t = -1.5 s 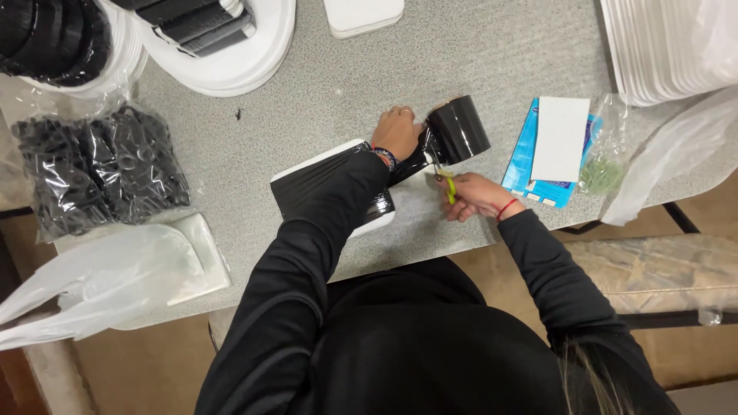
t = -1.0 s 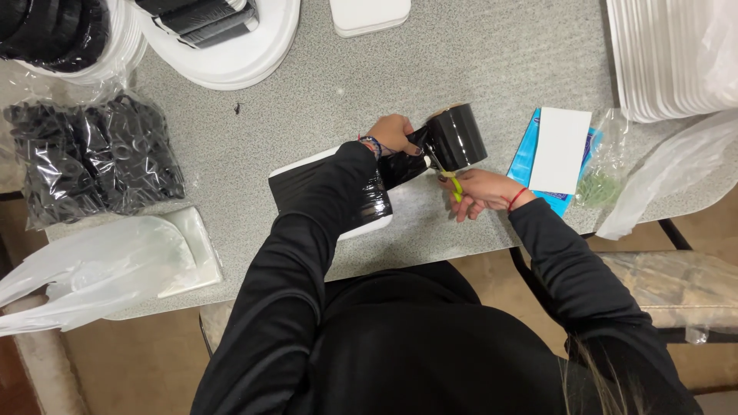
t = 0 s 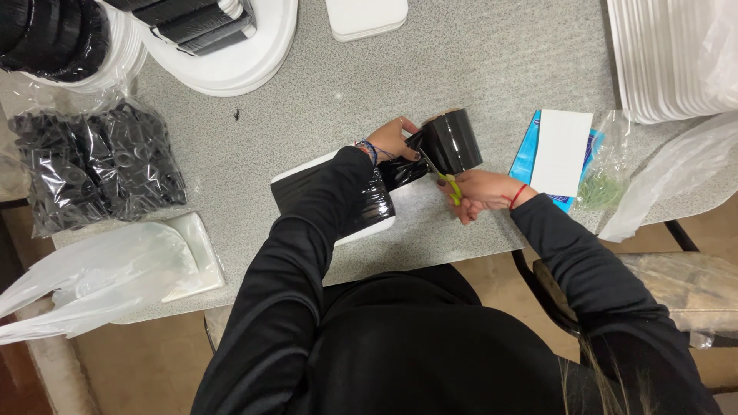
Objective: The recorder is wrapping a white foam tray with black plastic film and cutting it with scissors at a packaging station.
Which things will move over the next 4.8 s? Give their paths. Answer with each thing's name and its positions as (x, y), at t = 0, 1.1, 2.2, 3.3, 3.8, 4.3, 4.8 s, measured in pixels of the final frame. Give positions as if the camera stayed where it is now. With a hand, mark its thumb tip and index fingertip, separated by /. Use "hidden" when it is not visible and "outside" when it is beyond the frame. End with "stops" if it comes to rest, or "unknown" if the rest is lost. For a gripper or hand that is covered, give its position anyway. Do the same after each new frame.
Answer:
green-handled scissors: (445, 179) (431, 169) (438, 167) (459, 164) stops
left hand: (415, 159)/(415, 134) (414, 161)/(412, 136) (412, 167)/(415, 144) (412, 166)/(421, 148) (397, 159)/(413, 141) (400, 153)/(416, 137) (377, 172)/(374, 140)
right hand: (440, 184)/(455, 202) (426, 177)/(434, 182) (440, 176)/(446, 177) (415, 185)/(424, 170) (423, 184)/(424, 183) (409, 163)/(426, 152) (414, 139)/(415, 147)

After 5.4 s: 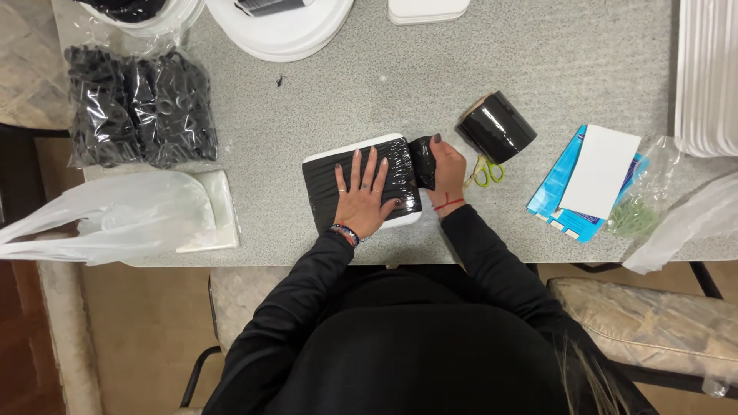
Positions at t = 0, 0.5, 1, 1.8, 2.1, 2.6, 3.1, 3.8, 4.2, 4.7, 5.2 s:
white foam tray wrapped in black film: (362, 184) (359, 186) (359, 188) (355, 189) (355, 193) (354, 191) (354, 191) (353, 191) (359, 184) (359, 183) (377, 221)
left hand: (399, 203)/(384, 159) (400, 204)/(384, 159) (399, 204)/(377, 157) (342, 172)/(350, 145) (332, 174)/(353, 146) (346, 174)/(351, 145) (349, 175)/(348, 146) (345, 172)/(340, 144) (310, 192)/(288, 182) (292, 192)/(280, 165) (302, 231)/(286, 188)
right hand: (438, 137)/(424, 145) (402, 145)/(397, 151) (383, 151)/(383, 156) (360, 177)/(374, 151) (354, 229)/(362, 217) (377, 225)/(392, 157) (365, 232)/(369, 168) (388, 244)/(362, 246) (419, 171)/(421, 159) (421, 167)/(430, 130) (447, 188)/(445, 152)

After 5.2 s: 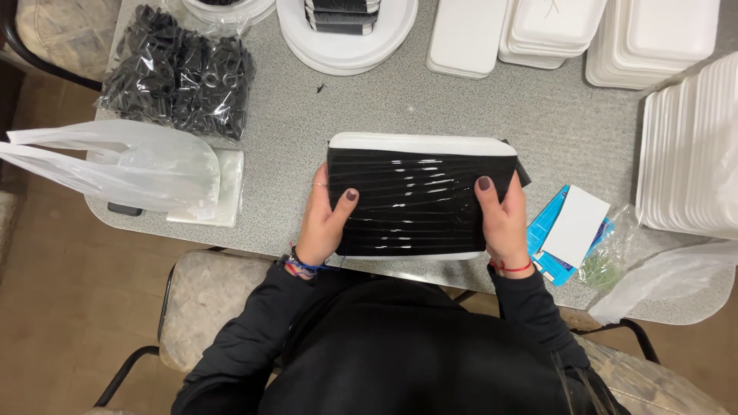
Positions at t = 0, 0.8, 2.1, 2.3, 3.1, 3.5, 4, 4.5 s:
white foam tray wrapped in black film: (417, 197) (424, 151) (440, 143) (439, 148) (376, 157) (390, 164) stops
roll of black plastic film: (521, 171) (521, 171) (521, 171) (521, 171) (497, 166) (526, 157) (479, 168) (468, 155)
left hand: (352, 190)/(340, 157) (336, 163)/(354, 147) (400, 200)/(389, 158) (395, 201)/(384, 154) (369, 196)/(364, 186) (387, 216)/(390, 229) (358, 140)/(348, 123) (365, 145)/(361, 129)
right hand: (483, 179)/(481, 156) (476, 200)/(472, 190) (395, 223)/(403, 153) (400, 205)/(417, 142) (489, 178)/(525, 153) (524, 162)/(533, 158) (497, 171)/(481, 158) (491, 155)/(466, 143)

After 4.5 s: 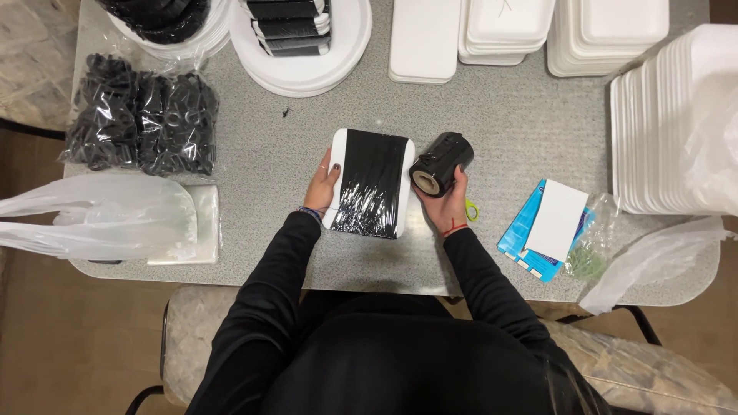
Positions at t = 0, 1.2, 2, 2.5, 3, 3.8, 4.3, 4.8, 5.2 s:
white foam tray wrapped in black film: (369, 184) (362, 203) stops
roll of black plastic film: (441, 165) (455, 195) (450, 214) (460, 206) (445, 203) (440, 224) (432, 224) (439, 225) (397, 215)
left hand: (337, 166)/(331, 149) (398, 200)/(409, 187) (409, 241)/(399, 225) (396, 246)/(384, 218) (422, 214)/(416, 186) (347, 190)/(354, 182) (256, 162)/(261, 150) (211, 168)/(218, 156) (259, 70)/(278, 65)
right hand: (462, 166)/(436, 155) (464, 216)/(454, 186) (450, 251)/(463, 190) (457, 242)/(472, 180) (435, 229)/(457, 184) (480, 222)/(430, 199) (472, 226)/(421, 201) (465, 222)/(439, 208) (430, 214)/(395, 194)

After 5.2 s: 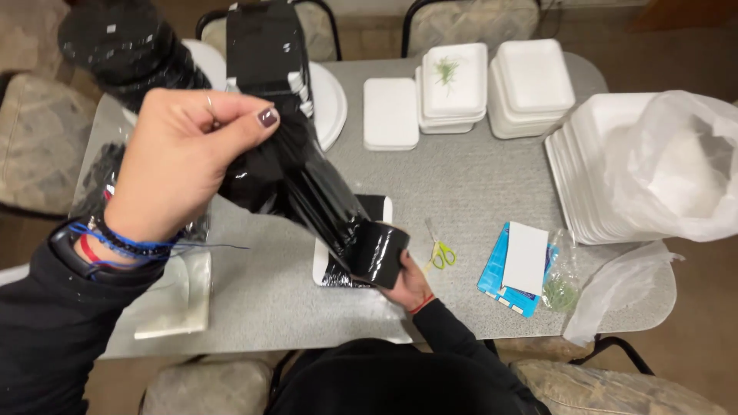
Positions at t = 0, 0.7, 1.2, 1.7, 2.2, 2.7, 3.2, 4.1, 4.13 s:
roll of black plastic film: (378, 254) (384, 267) (396, 237) (434, 263) (484, 250) (452, 253) (446, 254) stops
left hand: (266, 121)/(279, 118) (247, 187)/(259, 180) (237, 173)/(245, 167) (247, 237)/(252, 231) (306, 254)/(311, 251) (290, 255)/(294, 255) (295, 255)/(297, 257) (308, 276)/(302, 243) (308, 277)/(301, 242)
right hand: (408, 251)/(375, 238) (402, 261)/(376, 254) (411, 230)/(389, 225) (448, 256)/(432, 249) (500, 244)/(485, 238) (447, 245)/(449, 244) (439, 246)/(452, 250) (440, 260)/(475, 237) (445, 260)/(479, 238)

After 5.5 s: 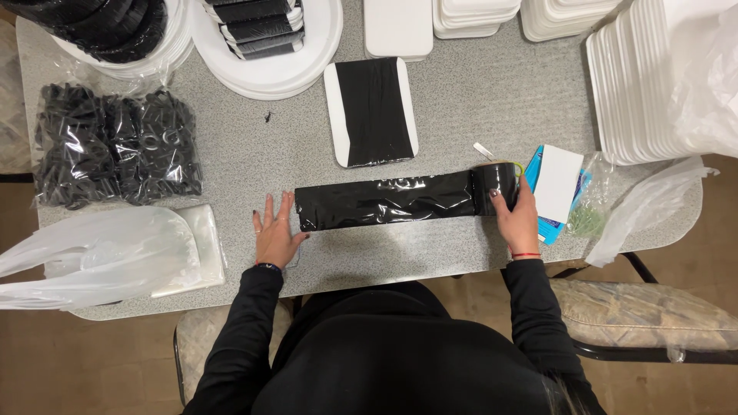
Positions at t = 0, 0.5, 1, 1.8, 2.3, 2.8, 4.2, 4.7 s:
white foam tray wrapped in black film: (371, 112) (371, 112) (381, 114) (417, 63) (370, 155) (392, 194) (389, 218) (390, 219)
roll of black plastic film: (497, 189) (487, 186) (487, 186) (484, 190) (482, 192) (489, 192) stops
left hand: (307, 236)/(284, 190) (339, 152)/(315, 132) (358, 148)/(356, 148) (349, 201)/(333, 152) (343, 217)/(333, 190) (363, 234)/(357, 215) (359, 254)/(353, 233) (359, 255)/(347, 237)
right hand: (495, 191)/(522, 175) (431, 161)/(432, 134) (437, 157)/(436, 134) (464, 169)/(473, 145) (481, 190)/(498, 165) (487, 189)/(505, 168) (484, 192)/(481, 176) (484, 192)/(481, 176)

